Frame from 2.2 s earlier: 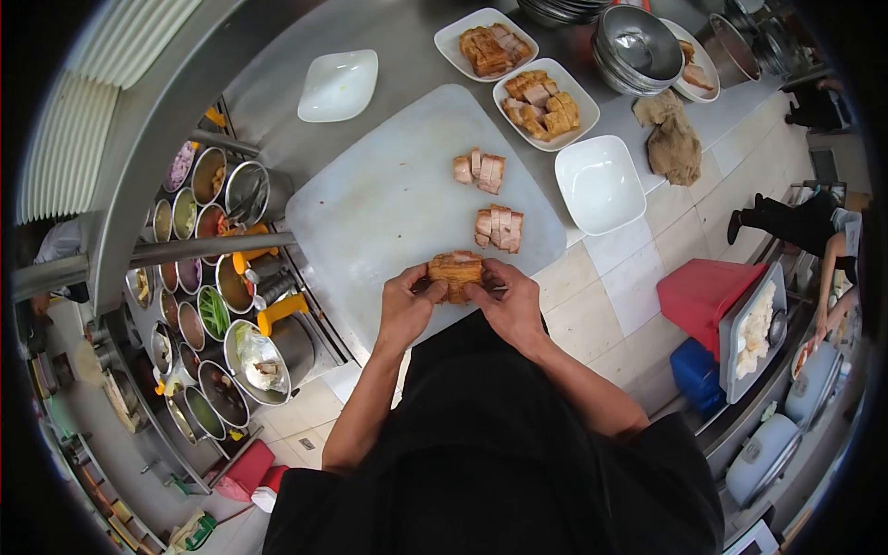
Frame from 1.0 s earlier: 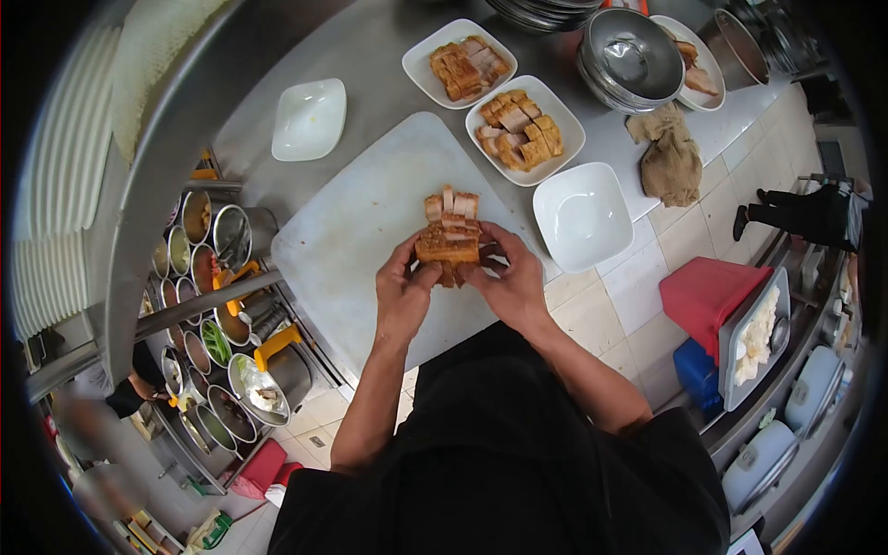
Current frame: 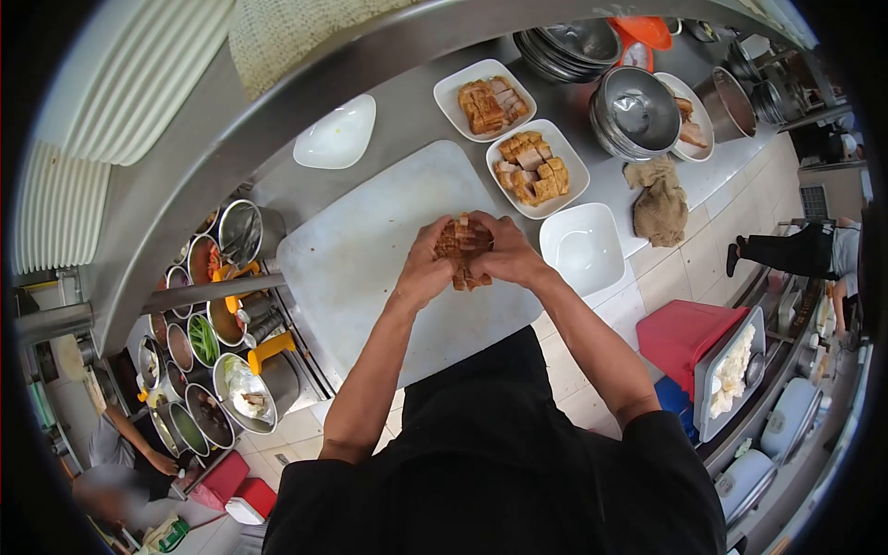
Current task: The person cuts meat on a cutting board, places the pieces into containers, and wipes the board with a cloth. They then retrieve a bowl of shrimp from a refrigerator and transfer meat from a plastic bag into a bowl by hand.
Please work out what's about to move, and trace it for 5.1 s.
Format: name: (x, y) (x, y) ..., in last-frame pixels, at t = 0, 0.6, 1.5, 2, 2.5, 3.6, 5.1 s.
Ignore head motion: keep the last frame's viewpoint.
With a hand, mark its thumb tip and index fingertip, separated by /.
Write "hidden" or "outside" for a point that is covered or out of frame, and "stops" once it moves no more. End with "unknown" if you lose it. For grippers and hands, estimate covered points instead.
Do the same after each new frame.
bunch of sliced pork belly: (463, 250) (590, 248) (575, 251) (640, 266) (744, 270) (779, 352) (792, 364)
white square dish: (583, 248) (583, 248) (575, 254) (639, 268) (744, 271) (780, 352) (795, 364)
white square dish of pork slices: (484, 101) (484, 101) (488, 100) (459, 113) (659, 137) (806, 293) (809, 331)
left hand: (446, 260)/(446, 215) (580, 266)/(557, 219) (470, 131)/(463, 129) (442, 131)/(434, 123) (633, 168)/(613, 140) (801, 280)/(799, 277) (788, 311)/(785, 312)
right hand: (477, 268)/(473, 214) (597, 269)/(581, 218) (609, 271)/(598, 251) (661, 294)/(654, 268) (744, 298)/(744, 283) (771, 358)/(768, 361) (780, 373)/(776, 367)

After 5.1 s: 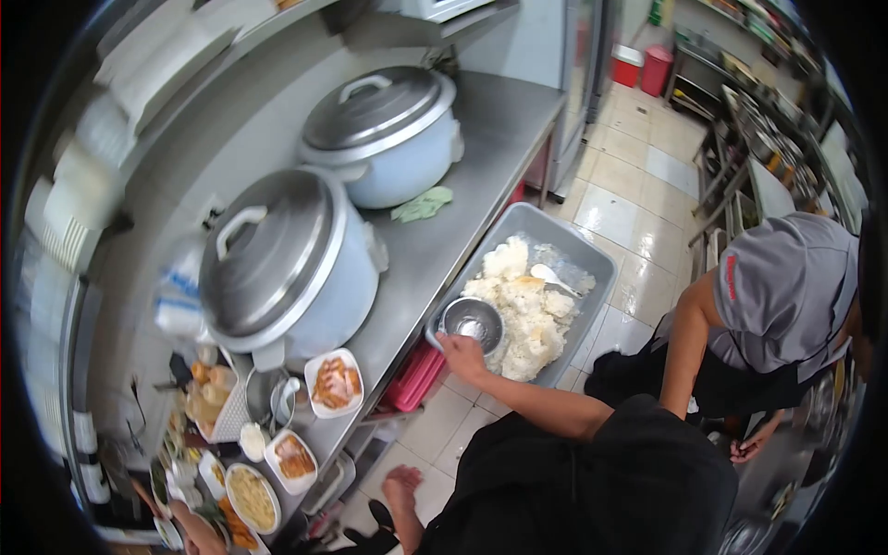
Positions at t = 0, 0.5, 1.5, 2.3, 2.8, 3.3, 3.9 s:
white square dish of golden pork cubes: (795, 261) (795, 261) (795, 261) (795, 261) (795, 260) (792, 208) (738, 138)
brown wiping cloth: (780, 295) (780, 295) (780, 295) (776, 288) (770, 291) (790, 253) (752, 170)
left hand: (396, 466)/(403, 461) (416, 444)/(417, 443) (598, 323)/(591, 311) (725, 246)/(720, 245) (786, 260)/(782, 258) (778, 206)/(777, 204) (725, 139)/(722, 138)
right hand: (434, 337)/(443, 346) (546, 262)/(551, 271) (738, 324)/(743, 328) (769, 276)/(781, 288) (765, 283)/(778, 289) (791, 244)/(798, 251) (744, 167)/(750, 165)

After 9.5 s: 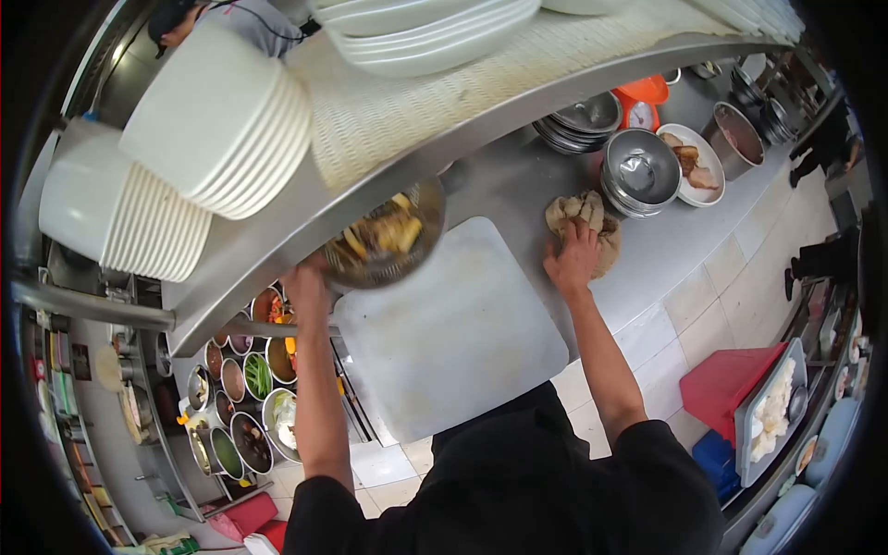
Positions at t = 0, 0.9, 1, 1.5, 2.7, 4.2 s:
steel colander: (377, 233) hidden hidden hidden (408, 296) (184, 315)
fried eggplant pieces: (379, 232) (408, 180) (411, 175) (426, 151) stops
left hand: (311, 255)/(309, 245) (311, 172)/(309, 166) (313, 171)/(312, 165) (330, 161)/(327, 156) (345, 344)/(345, 336) (186, 445)/(200, 441)
right hand: (551, 244)/(566, 218) (546, 242)/(560, 222) (546, 241)/(560, 221) (543, 243)/(560, 222) (539, 242)/(559, 221) (492, 346)/(500, 339)

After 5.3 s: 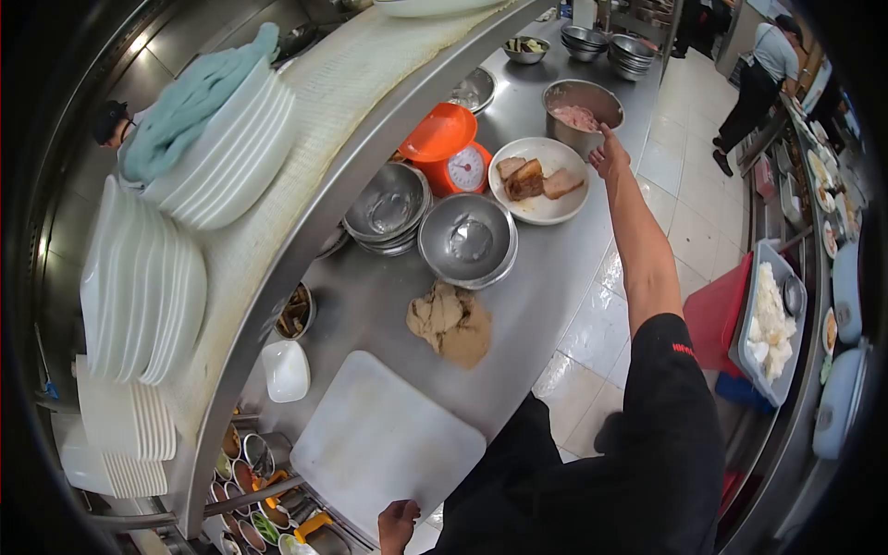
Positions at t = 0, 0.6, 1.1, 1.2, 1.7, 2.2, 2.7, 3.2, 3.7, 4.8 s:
steel pot of minced meat: (581, 117) (656, 154) (519, 383) (480, 394) (431, 389) hidden hidden hidden hidden hidden
left hand: (412, 500)/(413, 502) (405, 480)/(410, 480) (389, 484)/(394, 481) (379, 509)/(385, 505) outside (572, 553)/(576, 547) outside outside outside outside
right hand: (599, 123)/(598, 138) (690, 174)/(685, 169) (582, 358)/(585, 354) (542, 370)/(545, 366) (441, 435)/(452, 408) outside outside outside unknown

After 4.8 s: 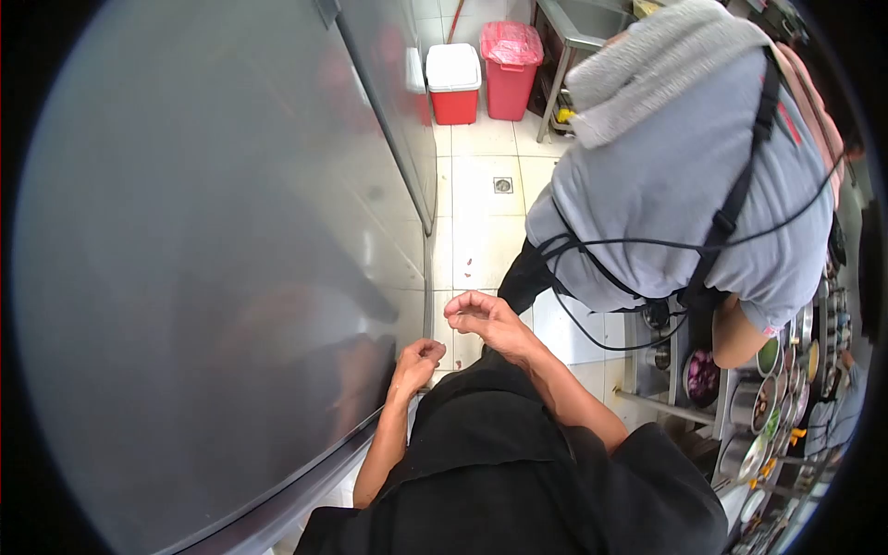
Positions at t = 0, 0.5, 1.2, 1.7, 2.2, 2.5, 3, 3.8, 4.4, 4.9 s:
steel refrigerator door: (393, 111) (393, 111) (393, 111) (262, 87) (514, 82) (575, 89) (618, 208) (635, 294) stops
steel bowl of shrimp: hidden hidden hidden hidden (357, 72) (357, 72) (357, 72) (357, 72) (357, 82) (400, 68)
plastic bag of minced meat: hidden hidden hidden hidden (370, 53) (370, 53) (370, 53) (366, 72) (370, 82) (370, 60)
left hand: (441, 344)/(439, 345) (439, 295)/(439, 300) (437, 4)/(430, 3) outside outside outside (660, 7)/(667, 18) outside (375, 87)/(372, 99) (454, 78)/(443, 85)
right hand: (452, 317)/(447, 308) (467, 214)/(463, 210) (492, 67)/(490, 68) (459, 43)/(455, 45) (445, 48)/(441, 49) (464, 53)/(459, 56) (462, 58)/(456, 61) (347, 61)/(331, 61) (345, 80)/(322, 77) (336, 75)/(323, 80)

